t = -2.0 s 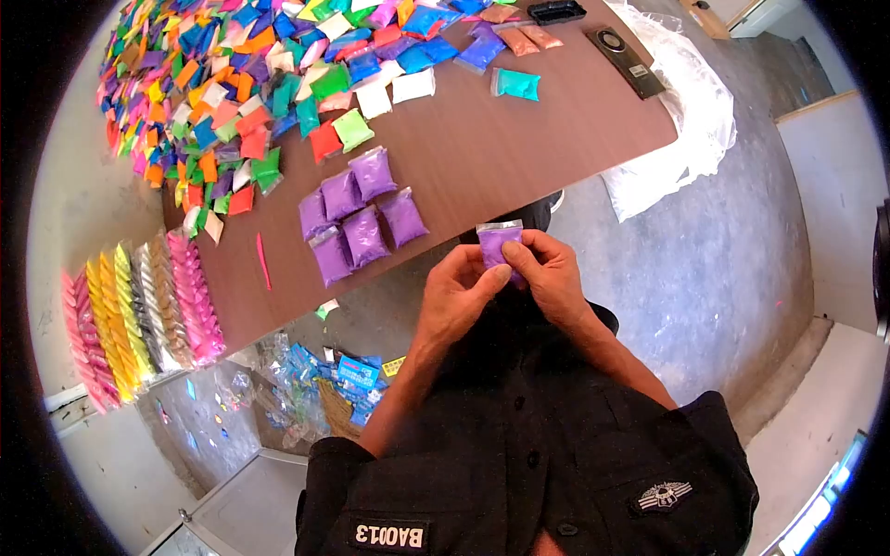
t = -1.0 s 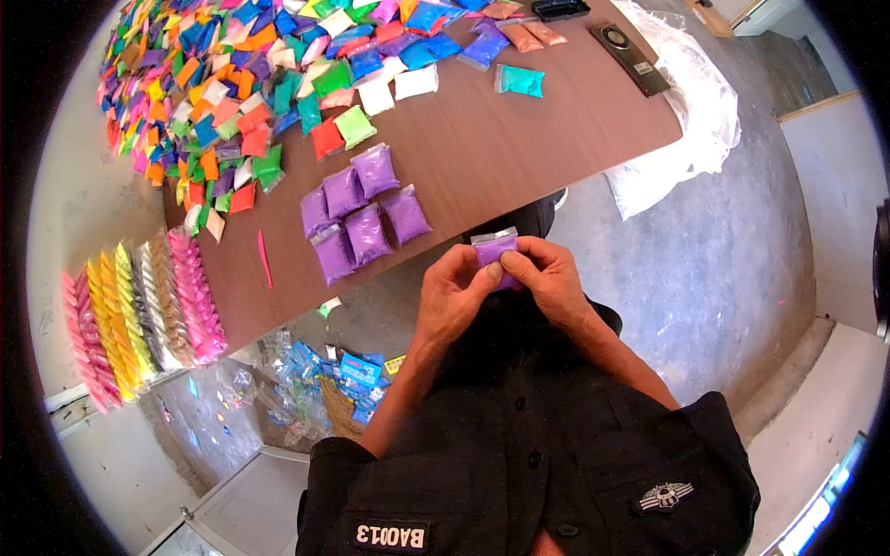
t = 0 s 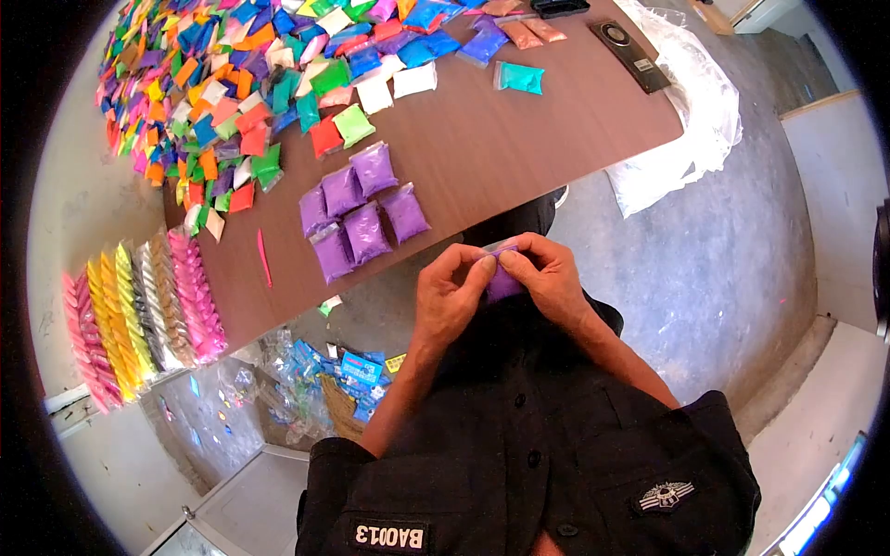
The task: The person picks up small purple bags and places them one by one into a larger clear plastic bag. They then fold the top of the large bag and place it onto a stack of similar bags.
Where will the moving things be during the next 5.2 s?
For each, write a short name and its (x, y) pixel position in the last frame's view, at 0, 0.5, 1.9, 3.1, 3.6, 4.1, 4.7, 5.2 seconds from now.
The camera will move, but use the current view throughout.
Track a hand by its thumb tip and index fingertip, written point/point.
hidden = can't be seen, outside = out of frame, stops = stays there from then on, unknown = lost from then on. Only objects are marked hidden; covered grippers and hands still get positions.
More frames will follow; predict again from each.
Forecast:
small purple bag: (501, 274) (502, 279) (494, 250) (497, 278) (497, 253) (475, 164) (464, 172) (463, 171)
left hand: (488, 261)/(487, 261) (490, 263)/(490, 262) (497, 270)/(493, 264) (488, 267)/(487, 267) (491, 272)/(487, 268) (274, 258)/(274, 256) (283, 254)/(279, 256) (283, 251)/(279, 252)
right hand: (502, 256)/(495, 251) (502, 261)/(496, 257) (502, 259)/(491, 248) (500, 263)/(492, 257) (503, 238)/(496, 234) (473, 154)/(483, 131) (465, 198)/(457, 160) (469, 202)/(457, 156)

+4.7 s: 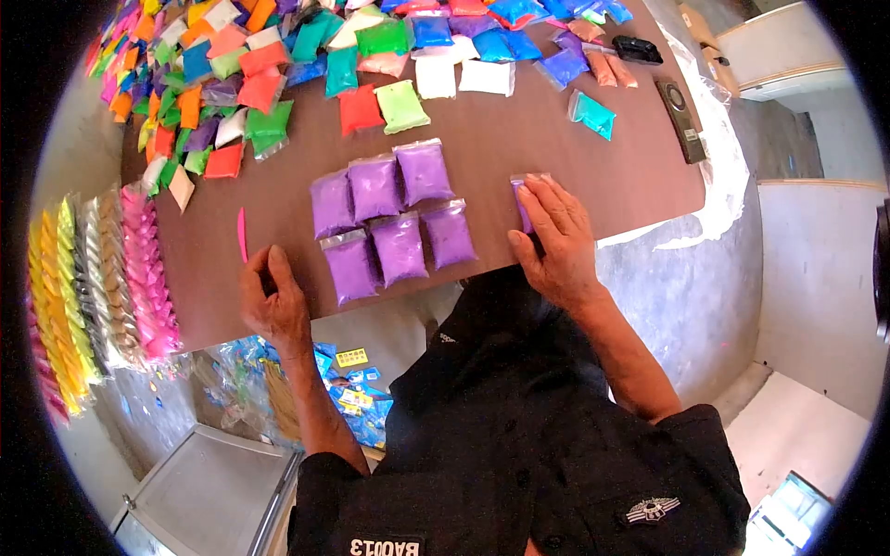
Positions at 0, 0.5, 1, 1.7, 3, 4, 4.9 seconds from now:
small purple bag: (526, 203) (530, 203) (530, 204) (541, 203) (597, 215) stops
pink plastic sculpting knife: (242, 238) (242, 238) (242, 238) (238, 234) (570, 190) (574, 199) (575, 189)
left hand: (274, 250)/(267, 249) (278, 248)/(271, 246) (276, 249)/(268, 248) (237, 245)/(230, 247) (573, 188)/(567, 186) (574, 198)/(566, 197) (576, 190)/(569, 191)
right hand: (517, 231)/(523, 188) (523, 237)/(531, 188) (524, 237)/(531, 192) (538, 235)/(545, 207) (587, 244)/(602, 222) stops

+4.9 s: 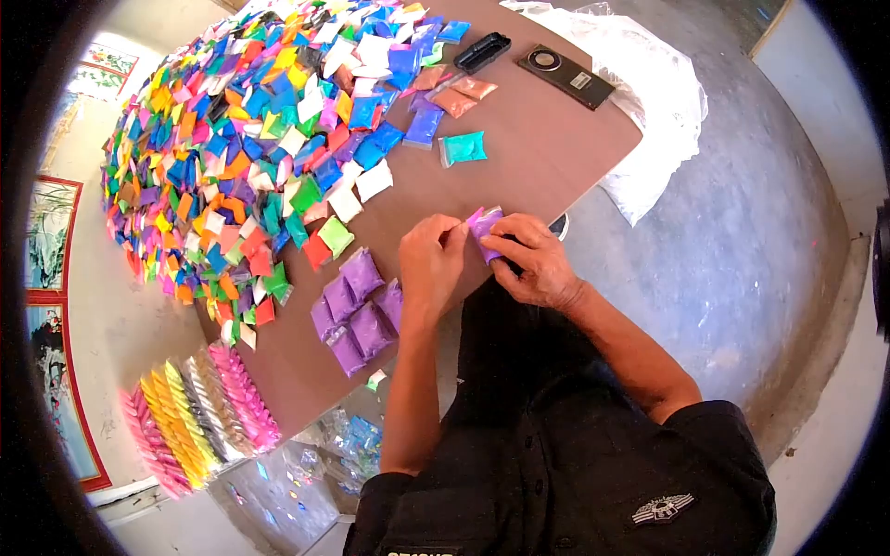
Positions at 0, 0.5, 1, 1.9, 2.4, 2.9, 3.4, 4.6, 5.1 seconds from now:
small purple bag: (487, 235) (486, 235) (482, 232) (476, 231) (476, 229) (475, 227) stops
pink plastic sculpting knife: (466, 224) (469, 210) (467, 235) (451, 237) (449, 228) (444, 230) (449, 231) (448, 220) (438, 229)
left hand: (462, 226)/(456, 231) (467, 208)/(459, 211) (463, 232)/(457, 236) (450, 242)/(446, 248) (448, 236)/(444, 242) (444, 234)/(440, 242) (445, 233)/(441, 239) (445, 222)/(441, 232) (439, 231)/(435, 239)
right hand: (498, 261)/(488, 240) (496, 262)/(487, 240) (495, 248)/(490, 230) (490, 241)/(490, 226) (492, 238)/(490, 225) (490, 237)/(491, 226) (488, 238)/(490, 226) (481, 241)/(479, 221) (479, 239)/(481, 219)

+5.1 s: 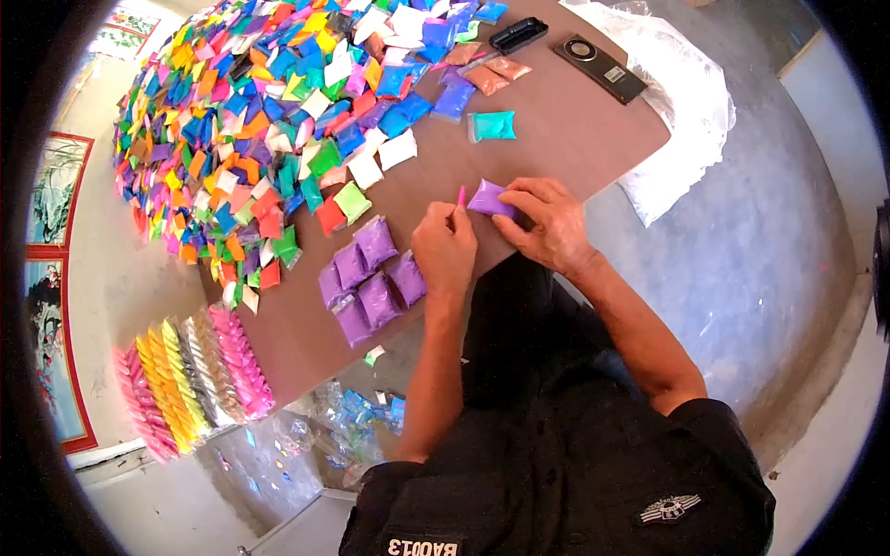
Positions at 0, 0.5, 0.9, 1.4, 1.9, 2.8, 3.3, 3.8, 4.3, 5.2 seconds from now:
pink plastic sculpting knife: (460, 203) (459, 204) (483, 207) (498, 205) (491, 192) (465, 193) (468, 189) (473, 194) (485, 214) (483, 205)
left hand: (460, 205)/(456, 213) (454, 210)/(457, 216) (480, 208)/(475, 213) (497, 211)/(490, 216) (484, 196)/(477, 202) (463, 195)/(458, 201) (466, 191)/(461, 200) (471, 196)/(465, 203) (483, 216)/(477, 225) (478, 208)/(471, 215)
right hand: (502, 217)/(507, 197) (509, 191)/(510, 187) (509, 205)/(510, 193) (512, 204)/(513, 193) (512, 205)/(513, 195) (510, 207)/(509, 189) (508, 206)/(513, 189) (508, 205)/(516, 199) (503, 205)/(500, 189) (499, 204)/(511, 190)

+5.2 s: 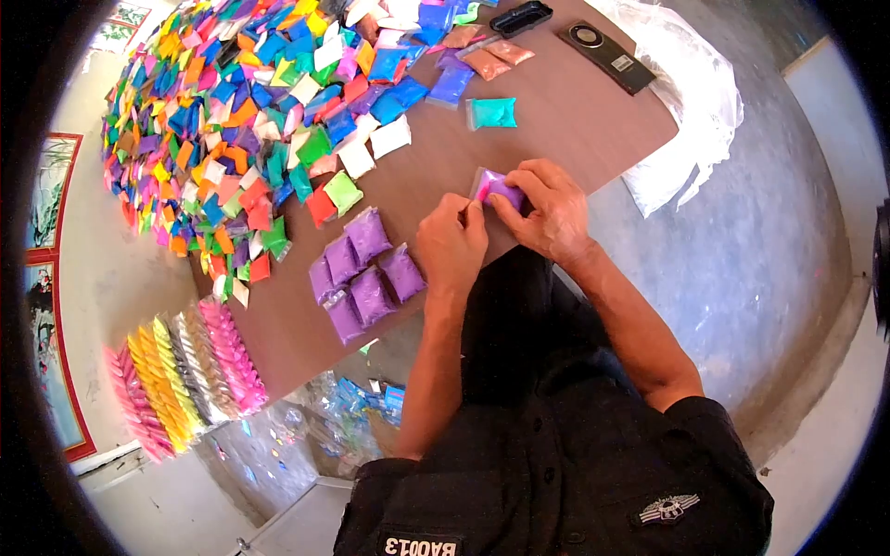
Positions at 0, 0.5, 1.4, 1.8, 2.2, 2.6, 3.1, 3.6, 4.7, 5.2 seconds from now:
pink plastic sculpting knife: (481, 197) (494, 193) (482, 193) (483, 173) (438, 177) (484, 197) (494, 183) (497, 178) (492, 196) (503, 187)
left hand: (476, 201)/(468, 207) (485, 195)/(478, 204) (475, 194)/(466, 203) (475, 179)/(465, 188) (434, 186)/(429, 196) (478, 199)/(470, 206) (486, 184)/(476, 191) (489, 178)/(479, 188) (487, 201)/(476, 211) (493, 189)/(482, 198)

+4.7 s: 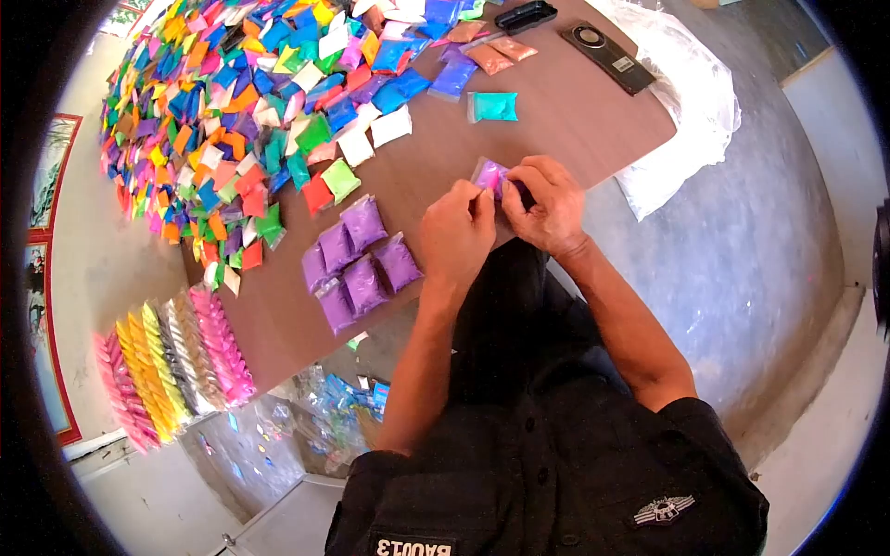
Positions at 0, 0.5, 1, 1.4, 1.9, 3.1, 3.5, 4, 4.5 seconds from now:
small purple bag: (492, 178) (495, 172) (499, 180) (497, 180) (494, 182) (391, 261) stops
pink plastic sculpting knife: (491, 186) (502, 178) (481, 163) (470, 164) (275, 270) (283, 293) (286, 299) (278, 304) (278, 300)
left hand: (486, 191)/(475, 201) (493, 180)/(482, 188) (479, 163)/(466, 171) (466, 163)/(454, 172) (274, 272)/(282, 280) (282, 298)/(286, 303) (284, 298)/(286, 306) (280, 300)/(276, 304) (280, 297)/(280, 294)
right hand: (508, 183)/(513, 175) (509, 182)/(515, 175) (516, 179)/(519, 169) (516, 178)/(515, 169) (509, 189)/(512, 173) (394, 273)/(409, 270) (495, 234)/(499, 238) (725, 134)/(726, 137) (692, 92)/(708, 97)

